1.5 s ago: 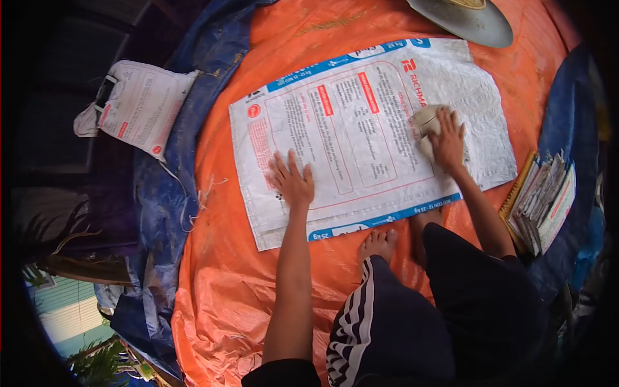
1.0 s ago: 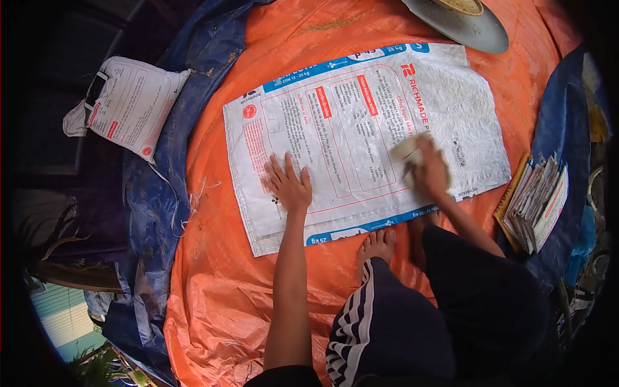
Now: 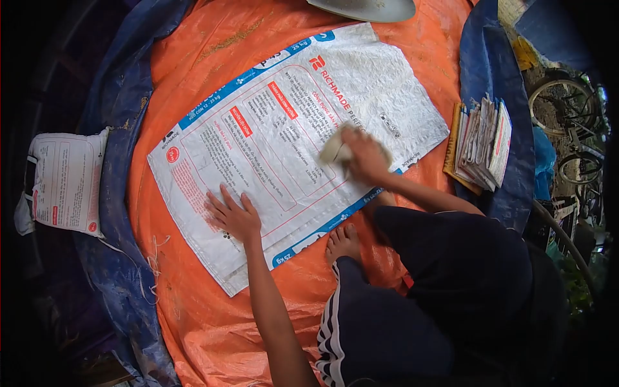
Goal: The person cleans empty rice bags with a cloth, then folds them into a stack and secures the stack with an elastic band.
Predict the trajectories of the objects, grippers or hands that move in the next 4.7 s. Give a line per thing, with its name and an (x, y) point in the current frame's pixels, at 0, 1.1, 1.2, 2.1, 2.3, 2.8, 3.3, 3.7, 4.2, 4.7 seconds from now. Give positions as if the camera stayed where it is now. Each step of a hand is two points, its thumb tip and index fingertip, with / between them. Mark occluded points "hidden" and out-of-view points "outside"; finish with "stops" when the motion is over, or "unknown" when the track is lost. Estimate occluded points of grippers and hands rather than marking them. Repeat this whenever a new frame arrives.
beige wiping cloth: (348, 152) (357, 156) (318, 182) (363, 118) (296, 163) (348, 48) (296, 131) (275, 162) (321, 192) (218, 260)
left hand: (242, 194)/(221, 185) (251, 221)/(232, 206) (250, 221)/(232, 205) unknown
right hand: (346, 162)/(343, 134) (358, 164)/(355, 139) (320, 192)/(301, 170) (362, 127)/(365, 102) (296, 177)/(278, 154) (348, 53)/(352, 39) (304, 144)/(301, 112) (351, 138)/(358, 113) (357, 140)/(360, 116) (358, 140)/(361, 117)

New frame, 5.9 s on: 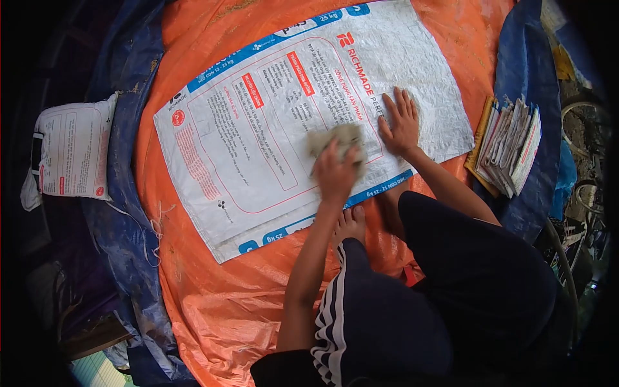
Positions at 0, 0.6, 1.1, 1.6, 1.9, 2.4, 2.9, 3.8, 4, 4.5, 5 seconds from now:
beige wiping cloth: (336, 150) (189, 159) (332, 145) (230, 105) (165, 167) (349, 109) (198, 98) (319, 58) (248, 58) (185, 125) (191, 157)
left hand: (354, 160)/(352, 146) (202, 158)/(191, 148) (352, 152)/(349, 133) (244, 108)/(235, 93) (176, 164)/(166, 155) (366, 112)/(368, 99) (211, 96)/(202, 83) (335, 60)/(335, 45) (258, 55)/(255, 40) (187, 126)/(179, 114) outside/(407, 386)
right hand: (382, 118)/(386, 95) (382, 119)/(385, 95) (382, 118)/(386, 95) (381, 118)/(384, 95) (382, 118)/(386, 95) (381, 119)/(385, 94) (382, 119)/(386, 95) (381, 119)/(385, 95) (381, 119)/(385, 95) (397, 106)/(401, 90) unknown

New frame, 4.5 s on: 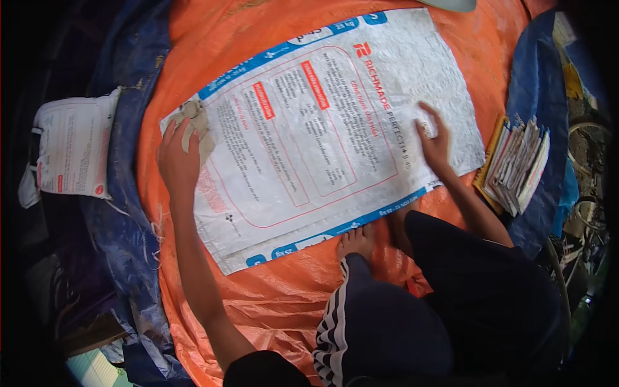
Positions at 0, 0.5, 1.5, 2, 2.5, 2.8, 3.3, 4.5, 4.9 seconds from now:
beige wiping cloth: (192, 131) (210, 194) (210, 194) (191, 128) (295, 164) (333, 172) (276, 228) hidden (307, 205)
left hand: (194, 133)/(186, 119) outside unknown

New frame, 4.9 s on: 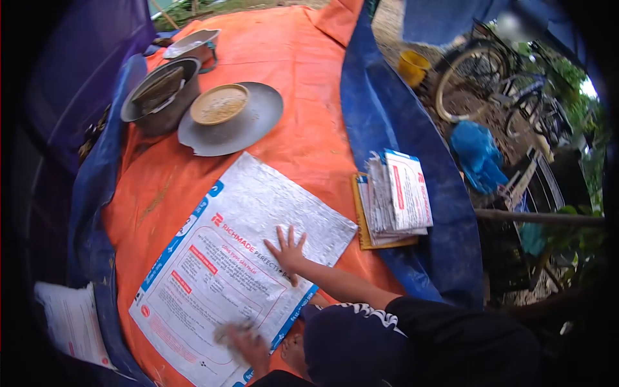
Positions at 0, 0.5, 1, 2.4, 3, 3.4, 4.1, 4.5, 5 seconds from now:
beige wiping cloth: (237, 338) (221, 331) (212, 358) (263, 299) (170, 326) (215, 326) (176, 298) (172, 324) (229, 264)
left hand: (259, 335)/(249, 329) (236, 327)/(218, 317) (226, 353)/(215, 341) (280, 300)/(274, 284) (172, 314)/(162, 311) (227, 321)/(213, 308) (183, 291)/(172, 282) (182, 318)/(169, 307) (244, 261)/(233, 246)

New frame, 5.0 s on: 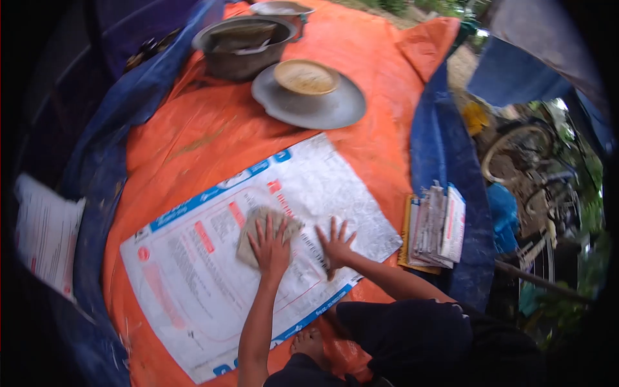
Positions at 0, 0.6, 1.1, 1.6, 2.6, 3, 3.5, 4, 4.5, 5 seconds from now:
beige wiping cloth: (266, 237) (150, 271) (273, 239) (161, 236) (304, 257) (299, 259) (285, 312) (381, 228) (269, 320) (360, 209)
left hand: (290, 240)/(285, 220) (158, 259)/(146, 249) (298, 243)/(291, 225) (172, 225)/(160, 216) (223, 287)/(203, 276) (207, 293)/(186, 284) stops

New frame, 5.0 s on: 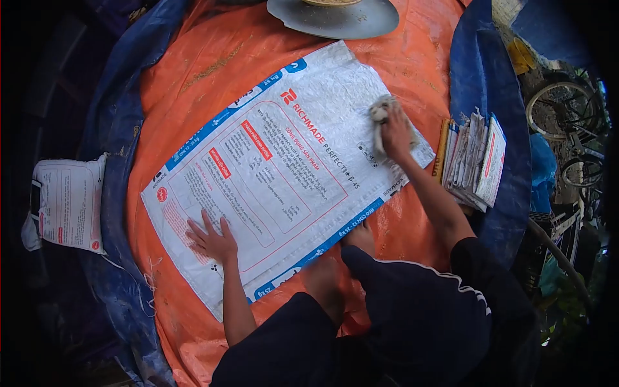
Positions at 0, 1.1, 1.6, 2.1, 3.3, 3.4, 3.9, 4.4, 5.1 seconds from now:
beige wiping cloth: (390, 127) (397, 105) (255, 224) (332, 99) (348, 81) (322, 91) (195, 312) (192, 355) (192, 355)
white rice bag with blue edges: (283, 177) (283, 177) (283, 177) (283, 177) (283, 177) (283, 177) (283, 177) (279, 177) (322, 173)
left hand: (221, 219)/(201, 211) (219, 219)/(201, 211) (217, 220)/(202, 212) (219, 223)/(204, 213) (222, 232)/(208, 221) (226, 232)/(212, 224) (194, 303)/(187, 300) (212, 296)/(204, 294) (246, 232)/(235, 225)
right hand: (385, 125)/(388, 107) (391, 97)/(395, 81) (246, 237)/(230, 225) (328, 97)/(330, 80) (350, 74)/(353, 71) (331, 89)/(332, 90) (390, 197)/(388, 193) (406, 165)/(400, 161) (436, 156)/(427, 117)

